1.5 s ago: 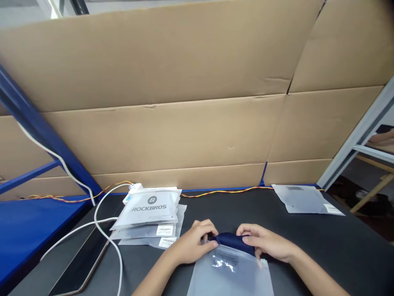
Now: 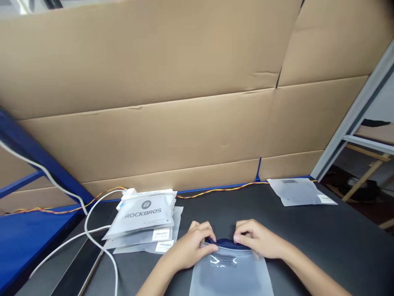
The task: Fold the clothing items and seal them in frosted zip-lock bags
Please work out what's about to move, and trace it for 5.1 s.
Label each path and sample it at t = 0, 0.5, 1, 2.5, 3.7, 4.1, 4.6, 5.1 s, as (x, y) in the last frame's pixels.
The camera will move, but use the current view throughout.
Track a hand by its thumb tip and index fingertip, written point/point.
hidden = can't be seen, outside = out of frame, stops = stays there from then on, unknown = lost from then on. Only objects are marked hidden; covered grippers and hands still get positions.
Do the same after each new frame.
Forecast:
frosted zip-lock bag: (231, 275) (233, 273) (226, 274) (193, 228) (136, 212) stops
frosted zip-lock bag: (300, 192) (300, 192) (300, 192) (300, 192) (300, 192) (300, 192) (298, 193) (235, 237)
left hand: (220, 253)/(217, 248) (218, 243)/(215, 251) (224, 248)/(228, 242) (195, 219)/(201, 225) (208, 227)/(216, 216) (209, 227)/(216, 216) (209, 227)/(216, 217) (209, 220)/(210, 217)
right hand: (234, 238)/(239, 249) (239, 243)/(232, 240) (233, 242)/(230, 233) (214, 197)/(216, 201) (244, 212)/(239, 211) (245, 212)/(240, 212) (285, 191)/(285, 186) (231, 262)/(225, 235)

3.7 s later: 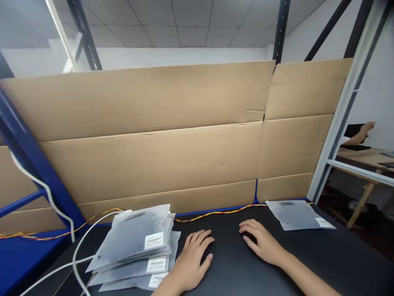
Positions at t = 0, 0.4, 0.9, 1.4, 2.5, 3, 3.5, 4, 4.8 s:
frosted zip-lock bag: (298, 215) (298, 215) (298, 216) (237, 266) (232, 286) (235, 295) (227, 254) (214, 233) (214, 233)
navy blue garment: hidden hidden hidden hidden hidden (241, 271) (278, 222) outside outside
left hand: (209, 256)/(216, 243) (210, 256)/(216, 242) (210, 255)/(217, 243) (210, 246)/(211, 244) (204, 236)/(204, 243) (218, 261)/(220, 245) (218, 260)/(223, 249) outside/(254, 274) outside
right hand: (246, 238)/(241, 237) (246, 238)/(242, 237) (286, 214)/(285, 210) outside/(227, 265) (251, 257)/(248, 265) (238, 283)/(238, 276) (283, 218)/(282, 214) (283, 282)/(272, 269) outside/(278, 287)

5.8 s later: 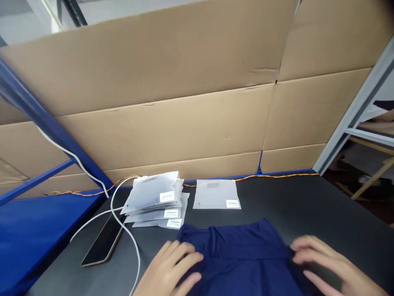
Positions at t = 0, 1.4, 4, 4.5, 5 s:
navy blue garment: (237, 261) (231, 243) (249, 246) (259, 247) (271, 247)
left hand: (203, 269)/(210, 260) (208, 196)/(208, 201) (240, 260)/(246, 251) unknown
right hand: (298, 269)/(289, 260) (257, 192)/(257, 198) unknown

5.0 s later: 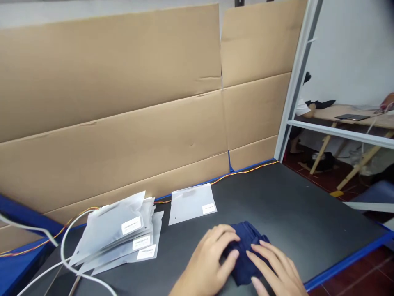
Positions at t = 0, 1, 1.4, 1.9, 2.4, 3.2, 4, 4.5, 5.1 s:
frosted zip-lock bag: (193, 203) (207, 252) (205, 259) (200, 263) (206, 268) (208, 268) (215, 257) (209, 245) (206, 261)
navy blue garment: (245, 249) (220, 204) (203, 212) (207, 223) (214, 236) (209, 238) hidden hidden hidden
left hand: (232, 248)/(238, 239) (190, 245)/(196, 238) (188, 233)/(193, 237) (187, 230)/(190, 233) (192, 242)/(194, 243) (193, 245)/(190, 253) (193, 247)/(191, 253) (186, 229)/(189, 240) (198, 238)/(203, 233)
right hand: (256, 277)/(250, 259) (220, 200)/(222, 198) (208, 214)/(209, 204) (211, 228)/(207, 217) (220, 244)/(205, 238) (211, 216)/(212, 239) (206, 225)/(211, 229) (212, 213)/(216, 217) (202, 222)/(203, 219)

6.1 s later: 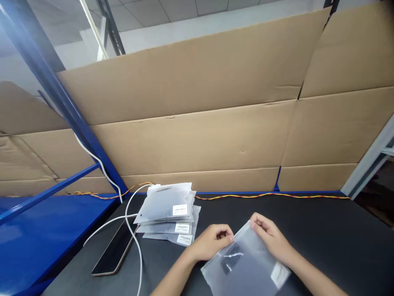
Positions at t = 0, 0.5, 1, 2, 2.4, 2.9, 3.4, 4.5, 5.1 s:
frosted zip-lock bag: (246, 265) (250, 250) (192, 223) (169, 191) (169, 191) (169, 191) (169, 191) (169, 191) (168, 195)
left hand: (237, 239)/(235, 245) (219, 220)/(217, 228) (218, 223)/(218, 219) (229, 239)/(236, 223) (230, 237)/(236, 223) unknown
right hand: (250, 222)/(255, 234) (262, 233)/(260, 224) (205, 194)/(204, 189) (248, 234)/(241, 219) (247, 233)/(239, 217) (247, 233)/(240, 217) (247, 233)/(239, 217) (207, 192)/(205, 190) (187, 192)/(193, 197)

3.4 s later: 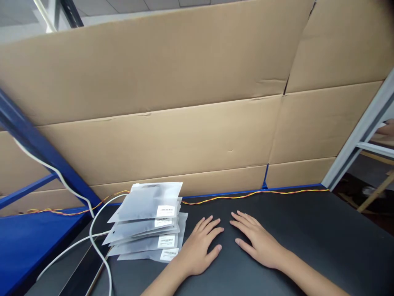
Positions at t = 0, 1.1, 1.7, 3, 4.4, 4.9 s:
frosted zip-lock bag: (150, 202) (150, 202) (147, 208) (246, 285) (242, 275) (275, 231)
left hand: (219, 247)/(226, 231) (221, 254)/(226, 234) (220, 254)/(224, 231) (231, 248)/(228, 260) (221, 235)/(222, 248) (244, 273)/(260, 264)
right hand: (238, 241)/(229, 223) (193, 201)/(191, 197) (169, 203)/(177, 207) (229, 248)/(235, 256) (249, 282)/(243, 274) (277, 217)/(269, 215)

